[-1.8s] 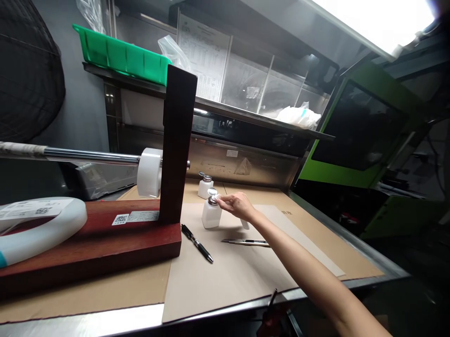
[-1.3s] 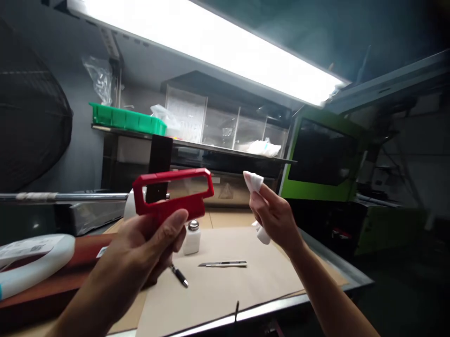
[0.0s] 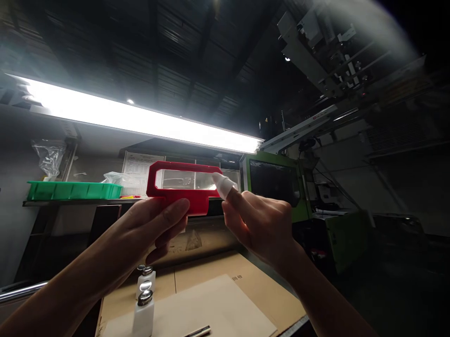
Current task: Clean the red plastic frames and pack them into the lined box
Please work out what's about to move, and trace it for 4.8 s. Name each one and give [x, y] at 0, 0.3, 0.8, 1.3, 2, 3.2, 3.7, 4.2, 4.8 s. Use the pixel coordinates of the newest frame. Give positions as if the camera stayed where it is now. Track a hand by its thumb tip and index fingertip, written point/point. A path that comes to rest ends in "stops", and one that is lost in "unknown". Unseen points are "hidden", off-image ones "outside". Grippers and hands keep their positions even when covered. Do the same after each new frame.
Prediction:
red plastic frame: [184, 189] [183, 190] [181, 191] [180, 192] [182, 198] [174, 197] [177, 200] [178, 195] [170, 204]
white wiping cloth: [224, 185] [215, 190] [207, 190] [205, 184] [224, 249] [204, 206] [203, 210] [181, 205] [182, 187]
left hand: [190, 205]/[191, 224] [191, 204]/[193, 224] [188, 207]/[184, 227] [184, 208]/[179, 227] [182, 212]/[171, 236] [181, 209]/[164, 237] [184, 214]/[171, 237] [191, 217]/[168, 240] [193, 229]/[174, 246]
right hand: [227, 202]/[214, 182] [222, 203]/[206, 184] [217, 200]/[202, 184] [216, 196]/[202, 181] [230, 178]/[202, 201] [208, 220]/[190, 215] [202, 221]/[190, 217] [177, 224]/[175, 209] [184, 204]/[182, 190]

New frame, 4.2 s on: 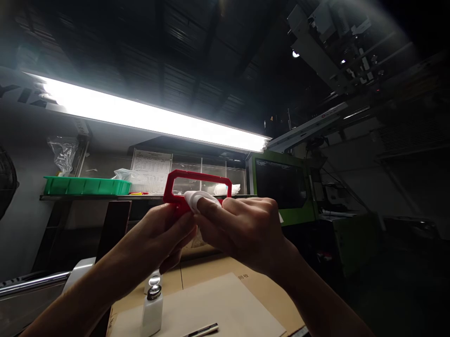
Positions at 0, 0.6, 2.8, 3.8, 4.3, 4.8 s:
red plastic frame: [197, 190] [187, 199] outside outside outside outside
white wiping cloth: [199, 200] [200, 181] hidden outside outside outside
small roll of protective film: [80, 271] [80, 271] hidden [83, 288] stops
left hand: [212, 212]/[187, 236] [211, 225]/[192, 241] outside outside outside outside
right hand: [197, 219]/[193, 204] [203, 199]/[199, 185] unknown

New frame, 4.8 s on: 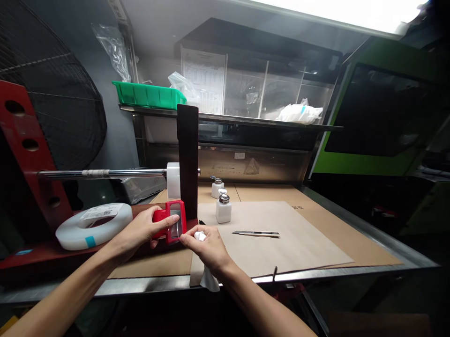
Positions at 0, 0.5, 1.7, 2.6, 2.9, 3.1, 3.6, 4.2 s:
red plastic frame: [170, 222] [170, 221] [168, 224] [163, 234] [170, 240] [179, 246] [169, 246] [150, 219]
white wiping cloth: [207, 271] [229, 246] hidden hidden [279, 252] [266, 243] [223, 251] [207, 227]
metal utility knife: [256, 233] [256, 233] [198, 194] [226, 213] [250, 234] [260, 236] stops
left hand: [182, 215]/[173, 220] [182, 214]/[170, 221] [176, 204]/[168, 217] [173, 215]/[172, 220] [185, 217]/[167, 233] [192, 226]/[173, 241] [166, 226]/[157, 228] [139, 209]/[137, 208]
right hand: [181, 237]/[184, 243] [188, 248]/[174, 228] [207, 196]/[205, 197] [234, 214]/[232, 216] [251, 233]/[250, 229] [232, 220]/[230, 223] [186, 255]/[187, 254] [182, 194]/[184, 205]

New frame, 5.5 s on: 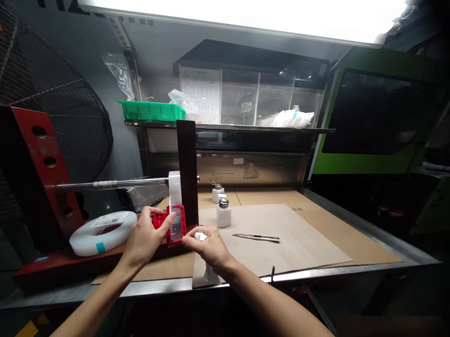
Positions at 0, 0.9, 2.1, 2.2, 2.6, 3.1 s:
white wiping cloth: [207, 266] [212, 264] [282, 248] [283, 248] [239, 213] hidden
metal utility knife: [257, 237] [257, 237] [251, 236] [252, 236] [223, 209] [188, 203]
right hand: [181, 240]/[184, 245] [180, 250]/[174, 243] [257, 235]/[259, 233] [257, 236]/[259, 233] [232, 212]/[229, 211] [201, 200]/[199, 205]

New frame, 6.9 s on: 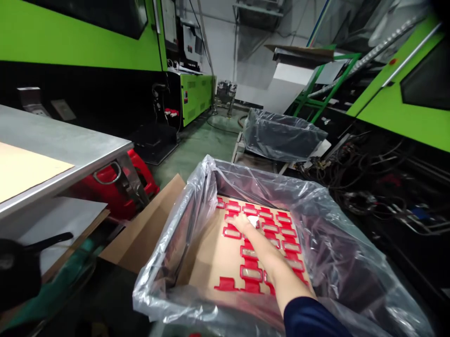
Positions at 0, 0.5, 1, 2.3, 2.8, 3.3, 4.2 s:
red plastic frame: [233, 231] [221, 229] [82, 303] hidden hidden hidden hidden

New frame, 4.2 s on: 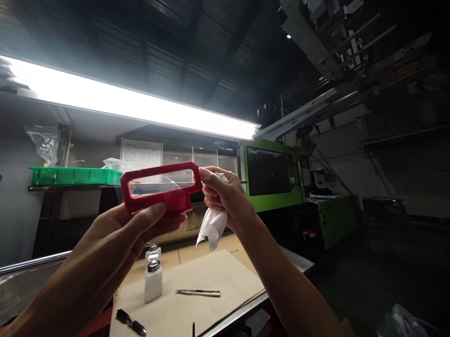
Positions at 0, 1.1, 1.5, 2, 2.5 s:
red plastic frame: [162, 190] [141, 165] [144, 168] [130, 171] [125, 190]
white wiping cloth: [212, 223] [181, 224] [181, 225] [195, 218] [176, 229]
left hand: [169, 202]/[173, 200] [151, 181]/[152, 160] [147, 181]/[151, 162] [132, 179]/[143, 182] [118, 207]/[129, 199]
right hand: [196, 170]/[200, 179] [158, 184]/[177, 190] [164, 187]/[180, 191] [204, 166]/[200, 177] [169, 220]/[147, 184]

